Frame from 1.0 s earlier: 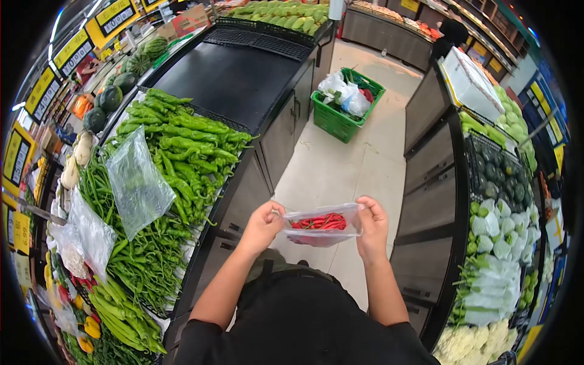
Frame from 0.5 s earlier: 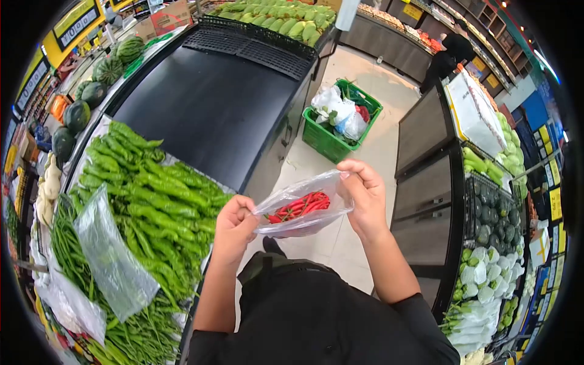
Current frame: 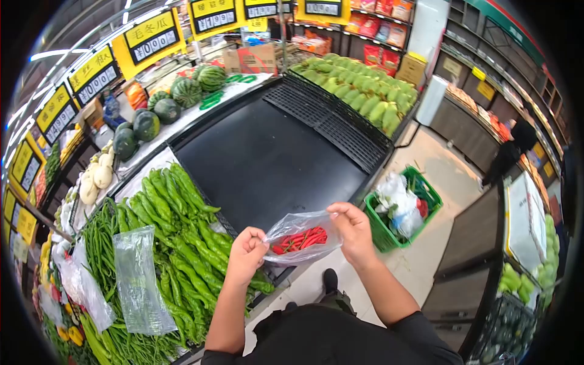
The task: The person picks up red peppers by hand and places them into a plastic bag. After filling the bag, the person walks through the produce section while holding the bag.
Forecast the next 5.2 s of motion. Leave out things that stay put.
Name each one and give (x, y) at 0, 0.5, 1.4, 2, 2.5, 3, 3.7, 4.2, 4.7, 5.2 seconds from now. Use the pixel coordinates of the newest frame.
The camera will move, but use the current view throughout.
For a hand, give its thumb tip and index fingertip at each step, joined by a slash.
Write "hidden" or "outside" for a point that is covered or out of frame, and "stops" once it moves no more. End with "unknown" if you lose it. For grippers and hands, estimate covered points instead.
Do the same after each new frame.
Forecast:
clear plastic bag of red chili peppers: (299, 240) (299, 226) (294, 219) (286, 228) (290, 233) (278, 233) (269, 236) (275, 232) (284, 239) (284, 239)
left hand: (268, 243)/(263, 239) (269, 233)/(264, 226) (264, 242)/(261, 232) (263, 255)/(240, 231) (279, 216)/(275, 212) (246, 232)/(247, 232) (202, 302)/(209, 303) (229, 334)/(235, 332) outside outside
right hand: (333, 214)/(327, 211) (322, 195)/(314, 182) (283, 178)/(279, 181) (308, 232)/(284, 194) (278, 227)/(268, 224) (267, 209)/(266, 217) (256, 198)/(261, 209) (262, 175)/(256, 181) (245, 193)/(232, 173) (188, 332)/(157, 332)

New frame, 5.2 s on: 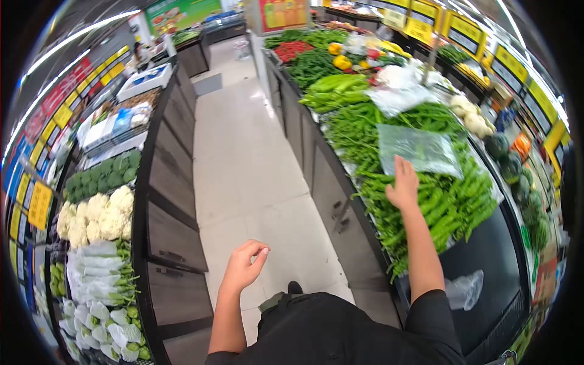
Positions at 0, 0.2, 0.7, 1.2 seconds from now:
empty clear plastic bag: (418, 151) (418, 151) (383, 102) (252, 106)
left hand: (266, 251)/(267, 251) (222, 249)/(224, 249) (227, 196)/(230, 196) (221, 124)/(228, 124)
right hand: (391, 186)/(399, 157) (391, 178)/(393, 159) (376, 112)/(378, 108) (242, 127)/(235, 120)

